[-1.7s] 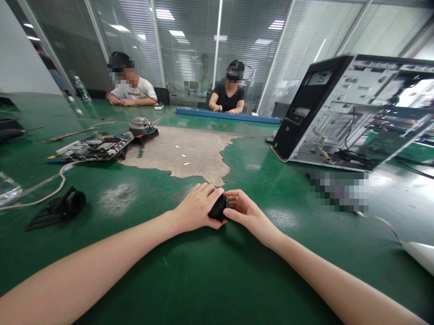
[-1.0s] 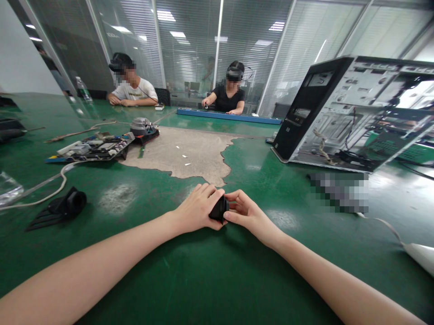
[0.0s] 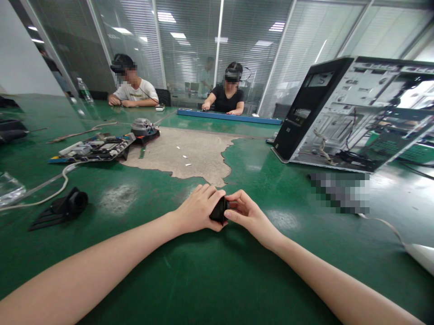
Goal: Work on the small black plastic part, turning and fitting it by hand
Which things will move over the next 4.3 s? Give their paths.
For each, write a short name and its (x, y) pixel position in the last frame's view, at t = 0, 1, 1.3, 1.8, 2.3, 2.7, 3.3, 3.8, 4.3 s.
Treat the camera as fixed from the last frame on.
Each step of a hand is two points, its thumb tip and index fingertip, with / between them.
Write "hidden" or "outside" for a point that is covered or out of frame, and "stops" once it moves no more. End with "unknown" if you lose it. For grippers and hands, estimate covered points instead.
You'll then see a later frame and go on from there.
right hand: (226, 213)/(230, 204) (225, 221)/(231, 204) (227, 213)/(230, 202) (228, 212)/(232, 204) (226, 217)/(232, 204) (224, 216)/(228, 203) (226, 212)/(227, 198) (227, 212)/(232, 204) (226, 222)/(231, 204)

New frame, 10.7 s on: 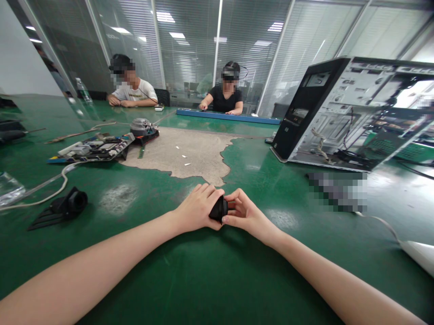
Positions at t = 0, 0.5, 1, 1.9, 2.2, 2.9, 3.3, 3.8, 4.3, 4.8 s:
right hand: (224, 220)/(230, 204) (224, 216)/(228, 203) (224, 213)/(226, 202) (225, 213)/(230, 204) (225, 210)/(227, 201) (224, 216)/(227, 202) (224, 210)/(227, 201) (226, 208)/(230, 203) (225, 217)/(230, 204) (224, 218)/(230, 203)

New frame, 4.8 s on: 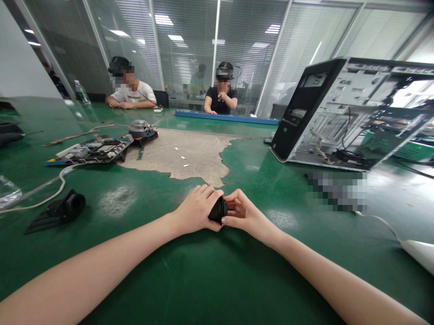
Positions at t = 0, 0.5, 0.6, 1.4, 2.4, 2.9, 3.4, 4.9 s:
right hand: (223, 219)/(229, 204) (224, 210)/(228, 202) (224, 211)/(227, 202) (224, 220)/(230, 205) (220, 223)/(222, 207) (219, 220)/(221, 206) (220, 215)/(222, 204) (219, 226)/(222, 207)

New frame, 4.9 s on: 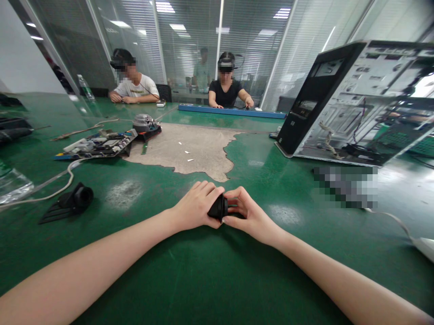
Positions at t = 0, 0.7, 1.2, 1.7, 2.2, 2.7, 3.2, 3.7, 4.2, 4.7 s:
right hand: (224, 220)/(228, 201) (224, 219)/(228, 201) (224, 217)/(227, 201) (224, 211)/(226, 198) (225, 210)/(228, 201) (227, 211)/(229, 203) (223, 220)/(228, 202) (224, 216)/(227, 200) (226, 210)/(226, 198) (227, 209)/(229, 201)

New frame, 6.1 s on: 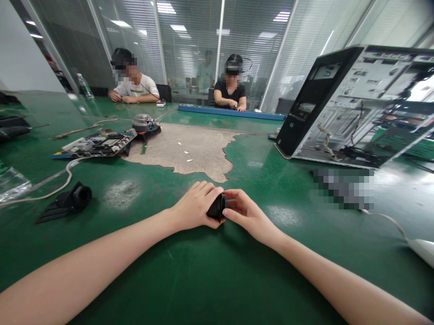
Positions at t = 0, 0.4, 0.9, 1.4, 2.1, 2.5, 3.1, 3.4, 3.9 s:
right hand: (224, 211)/(224, 198) (226, 209)/(227, 202) (224, 217)/(227, 203) (222, 221)/(227, 201) (223, 218)/(227, 202) (224, 214)/(227, 201) (223, 215)/(226, 200) (226, 210)/(228, 202) (225, 218)/(229, 203)

